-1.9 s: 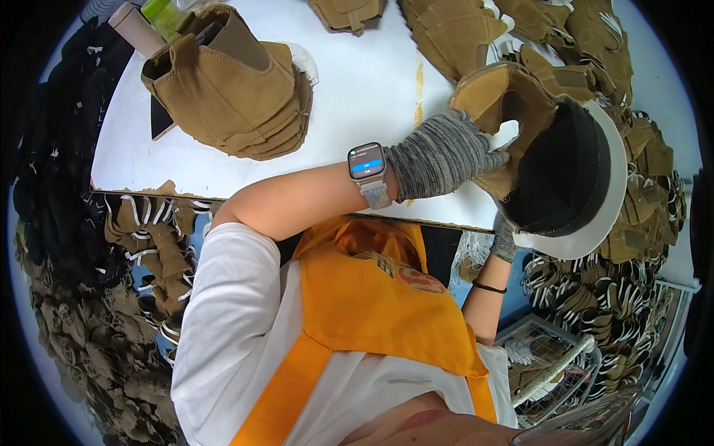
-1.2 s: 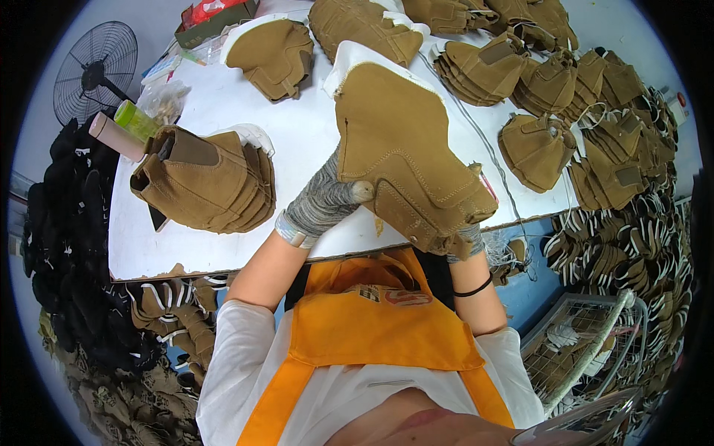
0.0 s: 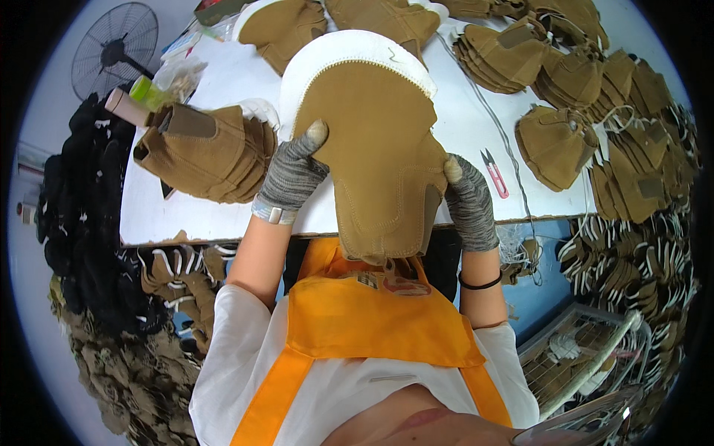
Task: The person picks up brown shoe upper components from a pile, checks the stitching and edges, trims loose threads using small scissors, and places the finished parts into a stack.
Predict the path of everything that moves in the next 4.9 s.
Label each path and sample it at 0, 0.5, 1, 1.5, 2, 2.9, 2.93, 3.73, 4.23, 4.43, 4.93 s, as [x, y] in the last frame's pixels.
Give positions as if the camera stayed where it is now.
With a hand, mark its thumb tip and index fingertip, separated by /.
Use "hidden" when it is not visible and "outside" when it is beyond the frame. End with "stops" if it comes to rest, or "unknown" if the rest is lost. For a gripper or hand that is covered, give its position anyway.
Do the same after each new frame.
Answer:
brown shoe upper with white toe edge: [370, 145] [391, 153] [317, 112] [188, 89] [223, 114] [209, 142] [210, 142] [221, 131] [200, 136] stops
brown shoe upper with white toe edge: [281, 27] [281, 27] [281, 27] [281, 27] [281, 27] [281, 27] [281, 27] [271, 31] [312, 25] [330, 90] [375, 105]
left hand: [317, 124]/[337, 106] [331, 159]/[354, 136] [197, 167]/[234, 112] [139, 122]/[145, 112] [174, 130]/[179, 121] [162, 120]/[160, 94] [172, 123]/[164, 97] [184, 121]/[173, 102] [205, 137]/[172, 102] [265, 96]/[304, 83] [325, 88]/[374, 80]
right hand: [448, 159]/[428, 161] [435, 172]/[432, 149] [392, 101]/[353, 100] [230, 65]/[223, 74] [252, 95]/[251, 76] [168, 92]/[161, 78] [169, 97]/[168, 87] [309, 42]/[304, 31] [385, 9]/[389, 1] [417, 63]/[414, 53] [431, 101]/[431, 87]

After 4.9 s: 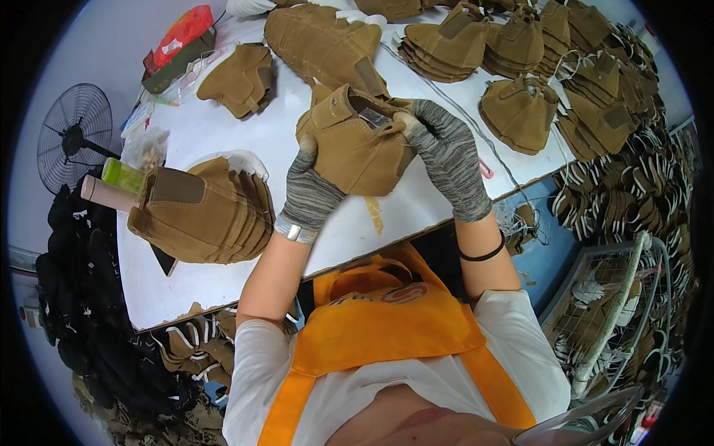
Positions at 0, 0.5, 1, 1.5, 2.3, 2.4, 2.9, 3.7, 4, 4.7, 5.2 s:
brown shoe upper with white toe edge: [355, 139] [323, 137] [348, 144] [334, 136] [341, 142] stops
small pink thread snips: [485, 168] [485, 168] [485, 168] [485, 168] [485, 168] [485, 168] [469, 152] [416, 110] [386, 108] [386, 107] [427, 96]
left hand: [300, 135]/[342, 114] [300, 156]/[317, 125] [306, 149]/[331, 129] [291, 147]/[321, 126] [292, 136]/[327, 116] unknown
right hand: [405, 122]/[399, 108] [397, 139]/[389, 123] [411, 109]/[395, 115] [431, 107]/[427, 125] [397, 119]/[395, 108] [396, 113]/[395, 105] [455, 114]/[457, 109] [420, 118]/[416, 111] [388, 119]/[393, 104] [392, 115]/[396, 106] [431, 107]/[430, 98]

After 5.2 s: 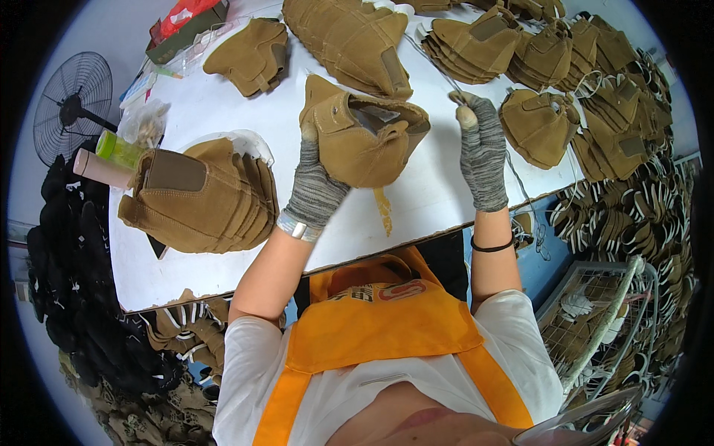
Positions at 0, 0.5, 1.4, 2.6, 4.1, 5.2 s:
brown shoe upper with white toe edge: [360, 134] [365, 129] [355, 116] [386, 135] [377, 164] [377, 164]
small pink thread snips: [459, 99] [455, 137] hidden hidden [472, 140] [449, 142]
left hand: [303, 121]/[343, 108] [313, 131]/[353, 119] [356, 155]/[360, 124] [345, 138]/[353, 108] [340, 145]/[349, 112] [343, 147]/[351, 114]
right hand: [459, 110]/[457, 99] [465, 132]/[458, 135] [452, 135]/[438, 137] [443, 135]/[443, 106] [477, 146]/[483, 147] [446, 154]/[451, 130]

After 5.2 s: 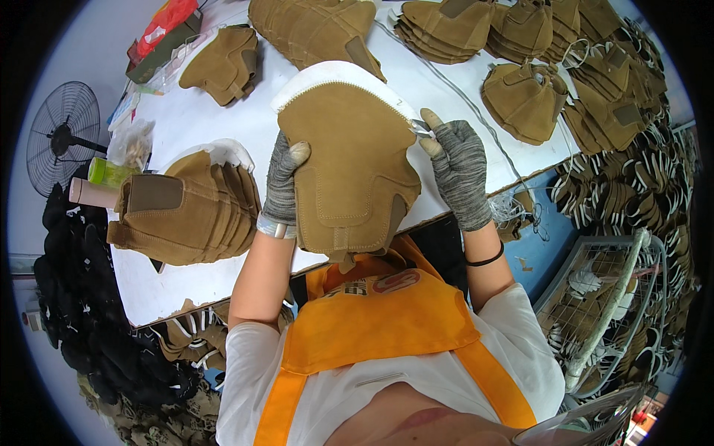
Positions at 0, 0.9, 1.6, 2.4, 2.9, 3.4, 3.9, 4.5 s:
brown shoe upper with white toe edge: [348, 159] [340, 157] [368, 143] [392, 139] [388, 122] [315, 112] [112, 187] [159, 185]
small pink thread snips: [423, 127] [452, 121] [467, 134] stops
left hand: [307, 147]/[318, 112] [289, 135]/[319, 115] [308, 128]/[320, 96] [300, 133]/[355, 115] [325, 139]/[361, 110] [216, 240]/[233, 130] [93, 245]/[88, 224] [126, 244]/[129, 221]
right hand: [423, 140]/[426, 115] [459, 128]/[461, 114] [453, 190]/[418, 119] [468, 135]/[438, 111] [449, 137]/[418, 120] [354, 99]/[332, 65] [147, 133]/[154, 129] [200, 144]/[207, 140]

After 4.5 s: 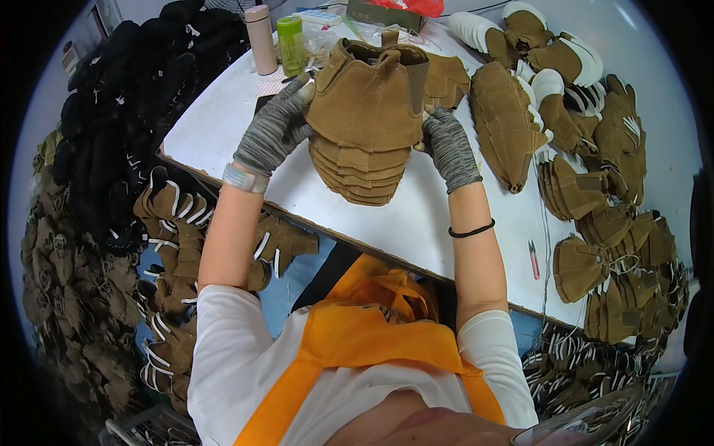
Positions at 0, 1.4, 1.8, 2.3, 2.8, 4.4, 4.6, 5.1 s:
brown shoe upper with white toe edge: [368, 98] [346, 103] [377, 120] [383, 122] [382, 120] [367, 109] stops
brown shoe upper with white toe edge: [446, 80] [446, 80] [446, 80] [437, 76] [457, 69] [517, 219] [506, 200] [507, 184]
left hand: [306, 93]/[313, 85] [420, 110]/[416, 71] [377, 112]/[363, 66] [386, 108]/[370, 66] [389, 106]/[373, 67] [490, 191]/[495, 189] [486, 178]/[494, 175] [485, 166]/[493, 162]
right hand: [417, 113]/[415, 115] [445, 93]/[432, 79] [452, 128]/[467, 124] [447, 110]/[448, 97] [504, 64]/[504, 64] [554, 216]/[539, 223] [571, 231]/[559, 230] [524, 232]/[535, 230]

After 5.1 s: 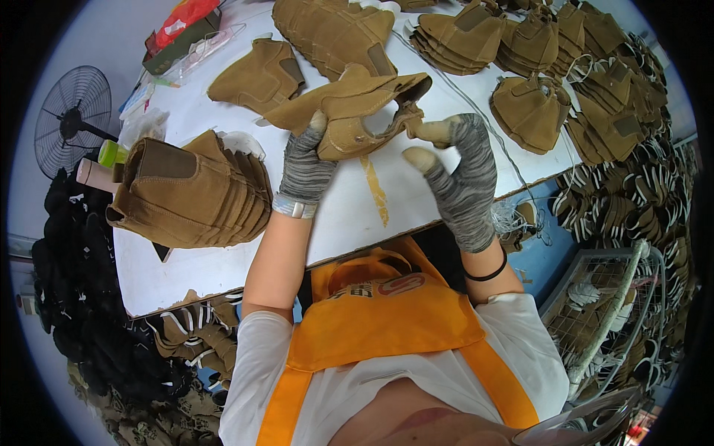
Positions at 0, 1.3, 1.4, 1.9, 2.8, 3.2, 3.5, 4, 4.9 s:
brown shoe upper with white toe edge: [351, 111] [333, 96] [333, 92] [339, 89] [350, 94] [345, 94] [346, 93] [352, 86] [344, 97]
small pink thread snips: hidden [463, 133] [463, 130] [436, 136] [424, 145] [425, 143] [434, 137] [452, 135] [460, 139]
left hand: [317, 114]/[331, 96] [326, 117]/[323, 101] [324, 117]/[324, 101] [327, 120]/[305, 99] [344, 132]/[327, 108] [342, 131]/[325, 108] [340, 131]/[316, 103] [301, 117]/[312, 95] [302, 113]/[330, 97]
right hand: [404, 155]/[421, 136] [468, 121]/[474, 116] [471, 131]/[480, 126] [442, 141]/[425, 147] [428, 154]/[427, 150] [432, 153]/[428, 152] [441, 147]/[432, 144] [457, 141]/[457, 127] [409, 133]/[400, 153]

